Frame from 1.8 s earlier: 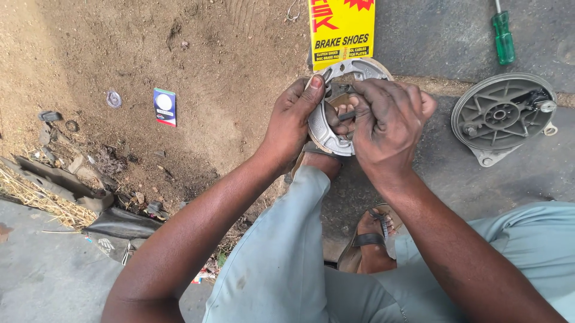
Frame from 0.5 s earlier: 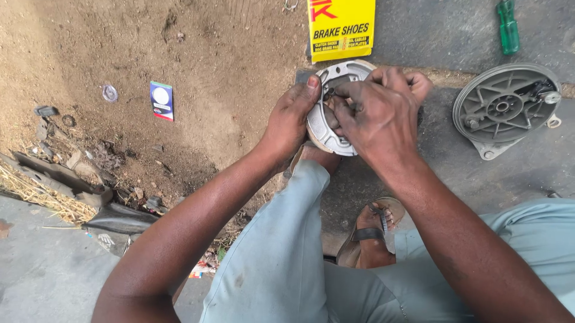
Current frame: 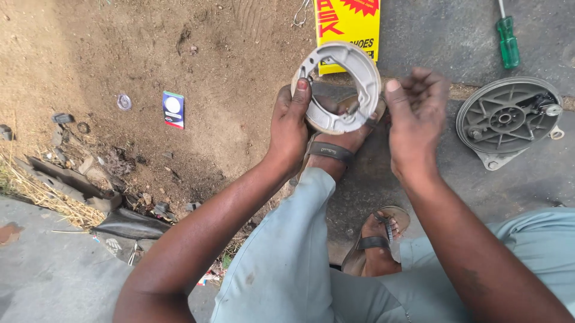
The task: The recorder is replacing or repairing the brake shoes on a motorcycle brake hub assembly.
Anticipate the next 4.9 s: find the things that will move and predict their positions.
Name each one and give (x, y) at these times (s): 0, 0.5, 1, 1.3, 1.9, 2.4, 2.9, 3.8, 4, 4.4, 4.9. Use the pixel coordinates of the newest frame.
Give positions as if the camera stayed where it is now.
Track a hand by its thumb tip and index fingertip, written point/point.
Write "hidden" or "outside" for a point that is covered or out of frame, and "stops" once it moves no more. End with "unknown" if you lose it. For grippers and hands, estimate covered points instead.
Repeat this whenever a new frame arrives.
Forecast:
pair of silver brake shoes: (337, 88) (350, 96) (356, 106) (355, 104) (231, 84) (198, 153) (194, 194) (191, 194) (197, 190) (197, 164) (249, 79)
small dark coil spring: (353, 108) (351, 116) (349, 124) (347, 122) hidden hidden hidden hidden hidden (347, 25) (392, 78)
black and red cotton waste rag: hidden (395, 132) (395, 132) (395, 132) (395, 132) (395, 132) (395, 132) (395, 132) (395, 132) (395, 132) (381, 132)
left hand: (302, 85)/(314, 88) (294, 84)/(291, 77) (346, 78)/(343, 77) (343, 78)/(340, 76) (207, 76)/(220, 79) (172, 148)/(180, 148) (174, 199)/(180, 198) (167, 197)/(176, 197) (172, 196)/(181, 199) (169, 164)/(179, 165) (217, 61)/(225, 66)
right hand: (380, 91)/(393, 82) (396, 87)/(383, 72) (369, 125)/(385, 85) (360, 128)/(365, 104) (324, 113)/(312, 98) (283, 56)/(279, 49) (230, 44)/(224, 35) (221, 36)/(219, 33) (203, 40)/(215, 43) (354, 27)/(350, 19) (383, 147)/(390, 116)

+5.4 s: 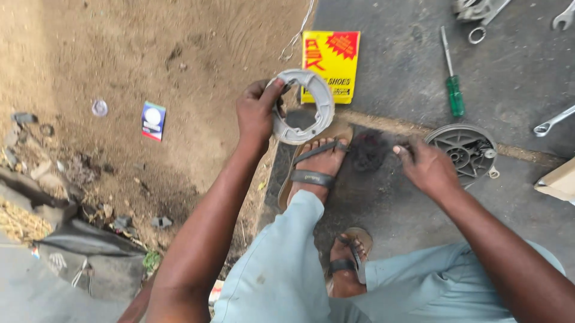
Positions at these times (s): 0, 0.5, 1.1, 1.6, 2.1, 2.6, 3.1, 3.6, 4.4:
pair of silver brake shoes: (301, 107) (320, 128) (340, 139) (366, 144) (360, 133) (352, 133) (349, 135) (332, 142) (342, 131)
small dark coil spring: (402, 145) (355, 156) hidden hidden (431, 124) (352, 158) hidden hidden hidden
black and red cotton waste rag: (369, 151) (348, 136) stops
left hand: (278, 81)/(281, 89) (310, 102)/(307, 108) (326, 104)/(340, 114) (349, 113)/(362, 123) (340, 104)/(347, 111) (350, 104)/(346, 109) (346, 104)/(344, 112) (339, 103)/(344, 114) (343, 102)/(345, 108)
right hand: (395, 156)/(402, 144) (360, 163)/(357, 151) (386, 155)/(372, 142) (375, 151)/(384, 141) (430, 131)/(430, 126) (363, 160)/(357, 157) (354, 164)/(347, 156) (344, 169)/(338, 165) (377, 150)/(349, 155)

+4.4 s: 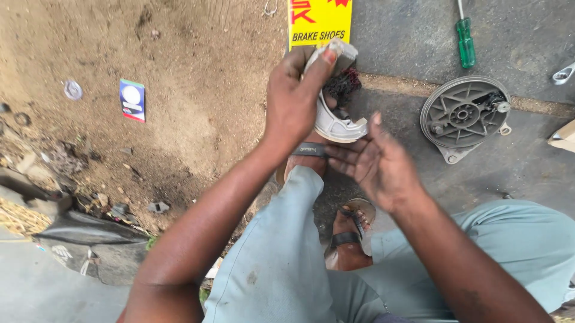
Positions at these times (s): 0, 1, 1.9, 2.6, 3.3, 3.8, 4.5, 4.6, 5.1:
pair of silver brake shoes: (334, 92) (359, 146) (370, 116) (378, 131) (375, 150) (373, 148) (365, 145) (365, 145) (376, 140)
small dark coil spring: hidden hidden (400, 108) (397, 112) (383, 128) (382, 123) (378, 125) (378, 124) (396, 121)
left hand: (333, 56)/(336, 65) (345, 133)/(353, 129) (342, 101)/(351, 104) (357, 120)/(378, 119) (371, 119)/(387, 139) (358, 120)/(378, 139) (362, 102)/(370, 123) (357, 100)/(372, 122) (367, 96)/(387, 109)
right hand: (376, 112)/(345, 121) (377, 166)/(383, 155) (392, 121)/(410, 109) (397, 118)/(407, 106) (386, 133)/(391, 123) (382, 132)/(389, 120) (375, 134)/(380, 122) (376, 134)/(382, 122) (397, 125)/(429, 101)

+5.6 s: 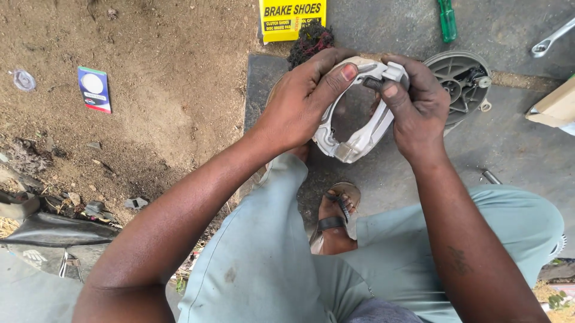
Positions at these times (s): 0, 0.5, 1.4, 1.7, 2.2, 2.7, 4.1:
pair of silver brake shoes: (359, 109) (357, 119) (350, 130) (328, 81) (354, 113) (349, 119) (347, 123)
small dark coil spring: (375, 84) hidden hidden hidden hidden hidden (348, 105)
left hand: (355, 74)/(354, 61) (372, 111)/(353, 86) (366, 106)/(354, 81) (327, 69)/(316, 58) (344, 117)/(328, 75) (341, 91)/(331, 79) (348, 87)/(353, 99)
right hand: (389, 91)/(390, 64) (378, 121)/(379, 88) (367, 120)/(371, 82) (370, 111)/(390, 68) (379, 90)/(373, 83) (354, 104)/(376, 82) (360, 99)/(371, 81)

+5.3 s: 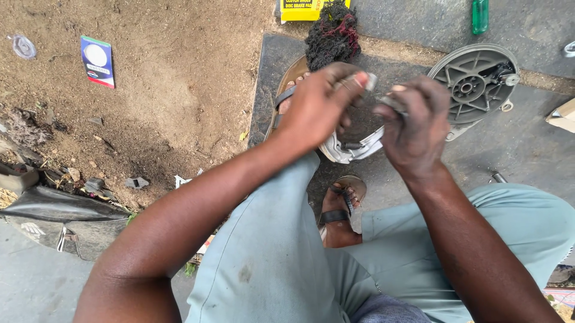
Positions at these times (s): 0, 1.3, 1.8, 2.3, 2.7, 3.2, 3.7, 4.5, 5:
pair of silver brake shoes: (361, 121) (356, 125) (352, 115) (352, 110) (354, 102) (351, 93) (340, 104) (341, 116) (337, 95)
small dark coil spring: (390, 103) (370, 111) (371, 92) (364, 82) (362, 79) (353, 69) (348, 81) (340, 97) hidden
left hand: (363, 78)/(359, 76) (379, 69)/(379, 97) (364, 55)/(371, 85) (365, 85)/(357, 73) (356, 79)/(352, 64) (347, 73)/(351, 29) (334, 91)/(346, 55) (340, 101)/(345, 73) (331, 62)/(326, 60)
right hand: (370, 105)/(394, 85) (367, 104)/(386, 100) (368, 96)/(376, 88) (370, 89)/(391, 72) (384, 97)/(374, 78) (375, 95)/(367, 69) (355, 87)/(362, 58) (361, 86)/(354, 69) (398, 71)/(364, 61)

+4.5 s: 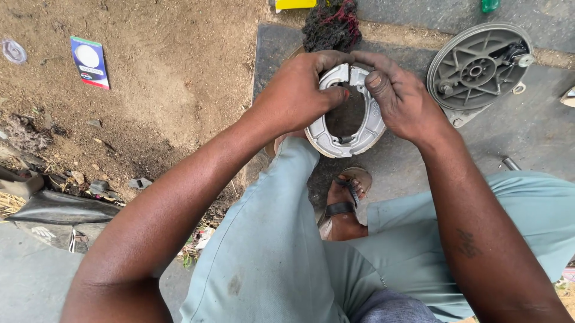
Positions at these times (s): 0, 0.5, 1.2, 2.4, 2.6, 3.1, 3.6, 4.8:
pair of silver brake shoes: (347, 110) (342, 88) (344, 57) (353, 74) (347, 86) (348, 102) (354, 102) (362, 77)
small dark coil spring: (346, 91) hidden hidden hidden hidden hidden hidden (354, 48)
left hand: (346, 95)/(350, 64) (335, 53)/(329, 51) (316, 44)/(314, 42) (349, 58)/(337, 42) (351, 60)/(345, 26) (358, 90)/(354, 48) (360, 70)/(346, 75) (356, 33)/(357, 40)
right hand: (368, 78)/(360, 59) (408, 59)/(369, 49) (382, 66)/(370, 55) (368, 67)/(378, 65) (369, 69)/(371, 55) (369, 81)/(376, 60) (374, 108)/(374, 68) (372, 111)/(376, 79)

